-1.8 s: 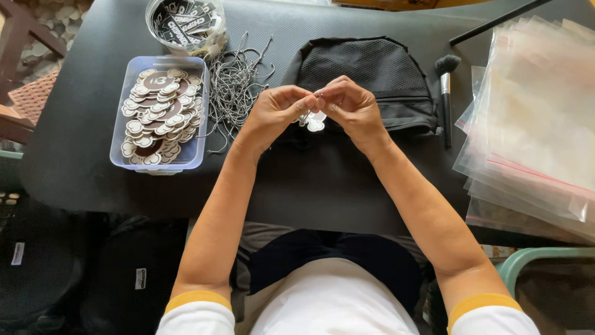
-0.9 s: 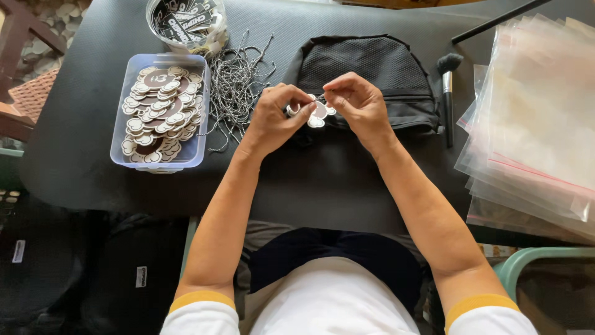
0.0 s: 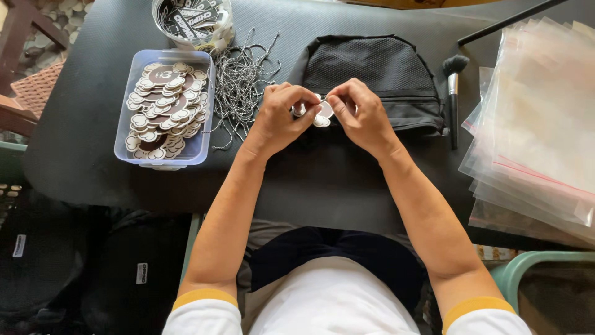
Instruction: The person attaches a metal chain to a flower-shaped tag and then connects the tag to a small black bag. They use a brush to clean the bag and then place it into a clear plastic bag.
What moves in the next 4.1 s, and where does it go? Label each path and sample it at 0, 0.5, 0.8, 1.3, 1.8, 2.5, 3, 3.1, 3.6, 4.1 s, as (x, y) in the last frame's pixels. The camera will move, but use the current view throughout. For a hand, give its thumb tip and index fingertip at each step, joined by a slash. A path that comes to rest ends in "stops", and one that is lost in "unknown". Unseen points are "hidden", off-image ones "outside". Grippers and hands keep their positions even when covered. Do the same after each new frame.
flower-shaped tag with metal chain: (321, 111) (316, 104) stops
left hand: (318, 110)/(318, 104) (310, 100)/(312, 98) (313, 99)/(310, 100) (315, 100)/(313, 99) (317, 103)/(312, 102) (312, 106)/(311, 107) (308, 100)/(306, 102) (306, 97)/(305, 100) (310, 101)/(310, 101) (311, 103)/(310, 103)
right hand: (331, 96)/(329, 95) (328, 110)/(324, 108) (331, 103)/(324, 97) (320, 108)/(313, 94) (315, 109)/(307, 97) (314, 110)/(313, 91) (316, 96)/(321, 94) (314, 102)/(319, 100) (313, 98)/(313, 96) (312, 101)/(312, 98)

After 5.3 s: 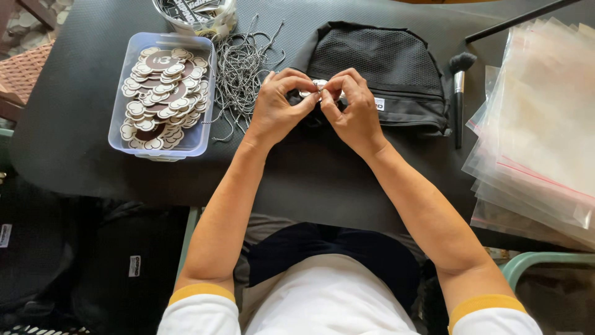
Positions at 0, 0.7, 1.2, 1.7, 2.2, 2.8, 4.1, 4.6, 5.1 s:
flower-shaped tag with metal chain: (319, 91) (317, 93) (317, 92) (317, 92) (318, 92) (317, 91) (323, 104) (324, 105) (319, 101)
left hand: (321, 97)/(319, 91) (315, 93)/(312, 94) (314, 93)/(314, 92) (315, 95)/(314, 92) (320, 99)/(320, 96) (318, 105)/(318, 98) (323, 100)/(321, 96) (325, 95)/(321, 96) (312, 82)/(313, 87)
right hand: (325, 92)/(325, 91) (320, 94)/(320, 96) (318, 95)/(319, 94) (316, 96)/(319, 94) (322, 98)/(325, 96) (325, 97)/(326, 95) (330, 97)/(332, 94) (329, 97)/(332, 95) (347, 80)/(349, 78)

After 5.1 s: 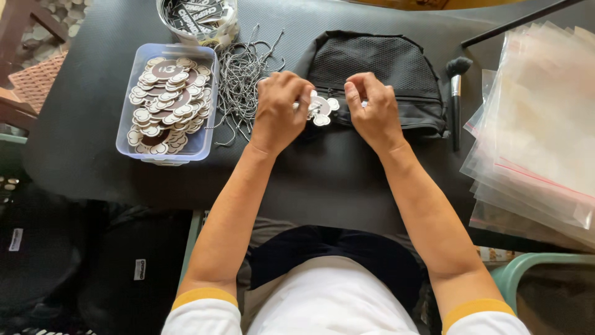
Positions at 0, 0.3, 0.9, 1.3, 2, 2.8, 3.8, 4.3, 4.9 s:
black makeup brush: (456, 100) (456, 100) (455, 100) (470, 80) (435, 61) (413, 63) (493, 72) (407, 56) (411, 73)
left hand: (311, 87)/(312, 92) (303, 84)/(301, 92) (310, 89)/(304, 83) (312, 76)/(295, 63) (314, 61)/(300, 60) (313, 64)/(304, 60) (315, 69)/(304, 59) (312, 59)/(306, 60) (313, 60)/(305, 61)
right hand: (345, 85)/(347, 83) (329, 102)/(333, 92) (450, 99)/(464, 91) (462, 88)/(472, 85) (438, 74)/(439, 63) (422, 69)/(419, 66) (490, 57)/(494, 74) (404, 60)/(397, 61) (421, 59)/(418, 72)

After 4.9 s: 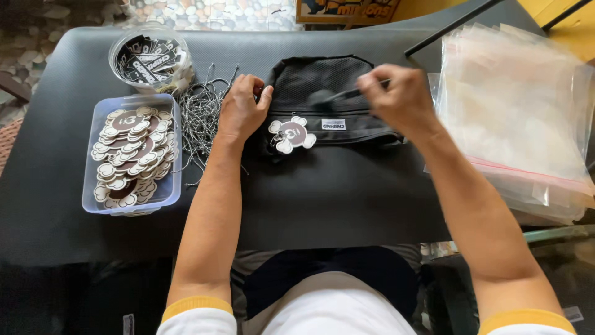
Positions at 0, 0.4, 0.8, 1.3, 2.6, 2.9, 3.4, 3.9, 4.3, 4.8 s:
small black zippered bag: (330, 104) (330, 103) (333, 103) (331, 103) (329, 101) (331, 103) (343, 100) (364, 97) (332, 126) (335, 125)
black makeup brush: (355, 92) (389, 88) (400, 86) (343, 110) (412, 95) (423, 94) (454, 62) (457, 17) (362, 137) (384, 78)
left hand: (269, 89)/(262, 90) (269, 87)/(262, 90) (268, 84)/(263, 90) (270, 76)/(263, 93) (322, 149)/(295, 126) (317, 168)/(300, 134) (307, 124)/(306, 127) (317, 101)/(313, 107) (296, 119)/(298, 118) (299, 119)/(300, 115)
right hand: (364, 77)/(365, 87) (391, 73)/(394, 79) (398, 70)/(408, 82) (355, 97)/(354, 112) (390, 122)/(402, 109) (404, 110)/(414, 102) (433, 79)/(450, 76) (476, 46)/(475, 35) (388, 112)/(380, 116) (391, 80)/(389, 75)

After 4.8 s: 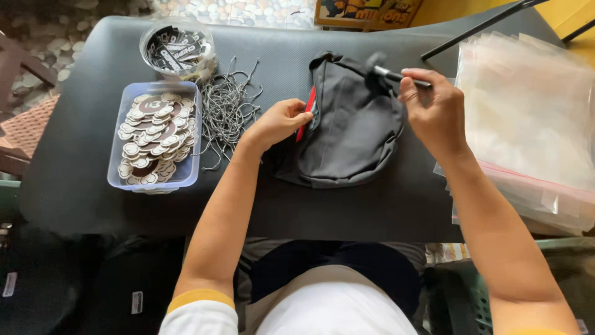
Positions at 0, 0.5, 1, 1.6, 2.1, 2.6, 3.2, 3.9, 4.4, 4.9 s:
small black zippered bag: (347, 123) (344, 122) (344, 122) (342, 122) (341, 122) (342, 122) (343, 122) (341, 122) (414, 53) (349, 145)
black makeup brush: (398, 77) (391, 76) (377, 87) (362, 82) (345, 104) (389, 86) (369, 99) (404, 82) (529, 43) (420, 86)
left hand: (312, 115)/(314, 111) (309, 112)/(312, 118) (322, 129)/(312, 116) (298, 116)/(306, 113) (296, 113)/(304, 116) (296, 113)/(300, 120) (296, 115)/(305, 117) (306, 119)/(311, 111) (322, 70)/(324, 66) (312, 113)/(331, 115)
right hand: (405, 80)/(403, 75) (385, 72)/(383, 75) (395, 67)/(390, 78) (376, 70)/(369, 71) (369, 84)/(358, 93) (398, 76)/(394, 81) (388, 90)/(383, 91) (390, 98)/(398, 88) (479, 66)/(531, 42) (440, 112)/(423, 108)

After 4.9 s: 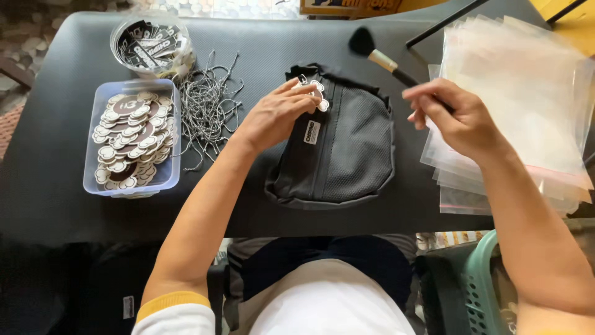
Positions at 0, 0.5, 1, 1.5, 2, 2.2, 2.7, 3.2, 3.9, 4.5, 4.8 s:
black makeup brush: (403, 76) (351, 82) (363, 139) (345, 164) (406, 95) (393, 82) (330, 166) (416, 109) (383, 79) (394, 45) (337, 95)
left hand: (295, 108)/(315, 109) (315, 129)/(317, 109) (314, 132)/(320, 106) (309, 120)/(311, 97) (306, 122)/(308, 95) (306, 122)/(309, 96) (295, 105)/(302, 89) (306, 118)/(305, 97) (302, 119)/(303, 98) stops
right hand: (424, 102)/(407, 98) (362, 86)/(362, 78) (372, 102)/(371, 127) (351, 134)/(352, 159) (415, 83)/(410, 95) (394, 77)/(393, 79) (339, 140)/(335, 159) (428, 59)/(424, 95) (375, 89)/(388, 88) (380, 37)/(380, 29) (342, 90)/(334, 95)

